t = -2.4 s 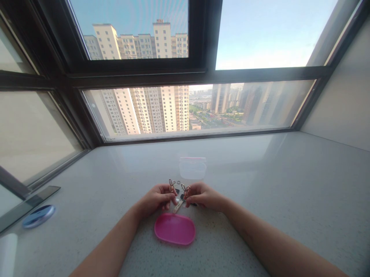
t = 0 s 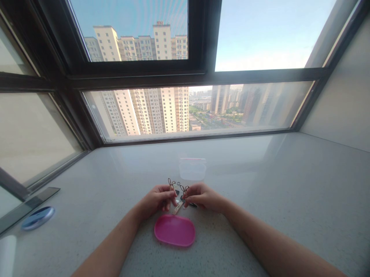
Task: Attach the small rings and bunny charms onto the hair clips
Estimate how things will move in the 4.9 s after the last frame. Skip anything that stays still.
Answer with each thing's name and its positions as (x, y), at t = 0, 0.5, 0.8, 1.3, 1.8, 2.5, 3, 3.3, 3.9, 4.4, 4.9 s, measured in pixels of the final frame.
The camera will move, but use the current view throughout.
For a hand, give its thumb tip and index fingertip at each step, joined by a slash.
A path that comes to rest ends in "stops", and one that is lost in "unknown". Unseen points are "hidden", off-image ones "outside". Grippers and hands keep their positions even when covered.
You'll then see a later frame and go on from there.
bunny-shaped hair clip: (172, 186) (174, 189) (178, 190) (184, 191) (182, 195) (181, 198) (179, 190) (195, 171) (195, 176) stops
bunny-shaped hair clip: (184, 192) (183, 193) (181, 192) (185, 191) (183, 195) (183, 198) (180, 190) (195, 172) (196, 176) stops
left hand: (175, 193)/(177, 197) (178, 196)/(181, 198) (183, 199)/(184, 203) (186, 198)/(183, 207) (179, 196)/(178, 206) (178, 194)/(175, 204) (171, 186)/(170, 197) (166, 183)/(167, 193) (173, 191)/(173, 195) (169, 194)/(174, 192) (174, 201)/(177, 201)
right hand: (187, 201)/(183, 200) (185, 199)/(182, 200) (183, 199)/(184, 192) (183, 200)/(184, 191) (186, 198)/(186, 200) (185, 204)/(187, 204) (187, 194)/(189, 198) (199, 175)/(201, 180) (203, 172)/(202, 175) (185, 209)/(181, 199) (186, 212)/(177, 202)

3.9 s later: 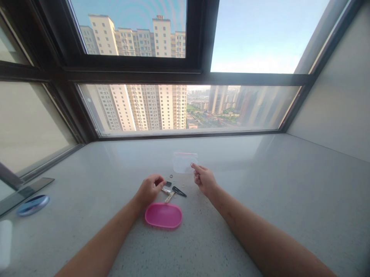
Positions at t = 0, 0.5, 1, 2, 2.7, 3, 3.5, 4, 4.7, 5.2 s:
cream bar hair clip: (169, 197) (169, 197) (170, 197) (175, 189) (173, 187) (175, 185) (176, 184) (180, 175) stops
cream bar hair clip: (166, 190) (166, 190) (166, 190) (164, 181) (167, 187) (169, 183) (170, 183) (163, 177) stops
left hand: (166, 182)/(165, 185) (162, 185)/(167, 182) (166, 190)/(169, 191) (164, 181)/(164, 184) (173, 189)/(173, 185) (169, 186)/(170, 185) (171, 184)/(172, 182) (166, 178)/(165, 173) (164, 176)/(163, 179) (166, 178)/(165, 181)
right hand: (194, 165)/(193, 168) (176, 197)/(173, 189) (176, 200)/(169, 192) (176, 191)/(174, 189) (174, 189)/(173, 190) (175, 187)/(176, 188) (174, 191)/(173, 184) (182, 182)/(176, 167) (184, 173)/(180, 169) (185, 179)/(180, 175)

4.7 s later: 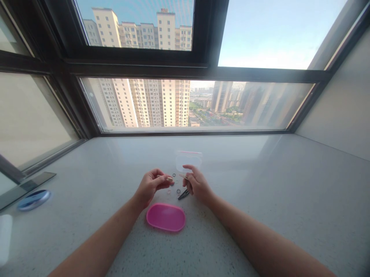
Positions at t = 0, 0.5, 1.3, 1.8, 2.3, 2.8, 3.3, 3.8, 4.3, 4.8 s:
left hand: (167, 176)/(165, 178) (169, 177)/(168, 180) (171, 185)/(174, 182) (172, 187)/(174, 184) stops
right hand: (187, 173)/(184, 168) (189, 179)/(183, 174) (184, 181)/(180, 179) (185, 177)/(185, 177) (183, 184)/(179, 183) (180, 185)/(178, 186) (182, 188)/(180, 184) (182, 184)/(181, 180) (181, 184)/(178, 182) (181, 184)/(177, 183)

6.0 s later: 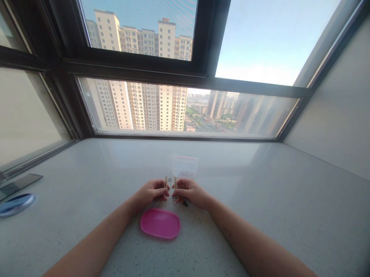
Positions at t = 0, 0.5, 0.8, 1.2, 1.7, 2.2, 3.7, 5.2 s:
left hand: (168, 190)/(169, 190) (168, 189)/(169, 189) (168, 188)/(169, 188) (168, 189)/(169, 188) (168, 189)/(169, 182) (168, 190)/(169, 178) (168, 192)/(170, 177) (169, 190)/(171, 186)
right hand: (176, 192)/(173, 189) (176, 191)/(174, 189) (176, 191)/(174, 188) (176, 191)/(174, 184) (177, 191)/(175, 177) stops

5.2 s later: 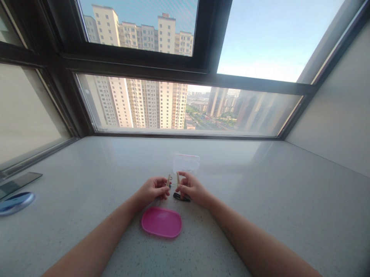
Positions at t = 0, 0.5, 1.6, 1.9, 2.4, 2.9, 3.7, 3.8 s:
cream bar hair clip: (178, 180) (182, 181) (178, 178) (174, 182) (172, 183) (178, 177) (172, 187) (172, 187)
left hand: (170, 188)/(172, 184) (171, 190)/(173, 188) (169, 184)/(169, 188) (172, 187)/(171, 193) (174, 189)/(174, 195) (168, 183)/(169, 191) stops
right hand: (178, 187)/(176, 175) (178, 188)/(174, 184) (178, 182)/(177, 191) (176, 187)/(176, 198) (174, 191)/(173, 201) (180, 180)/(180, 192) (172, 193)/(176, 202) (172, 194)/(178, 202)

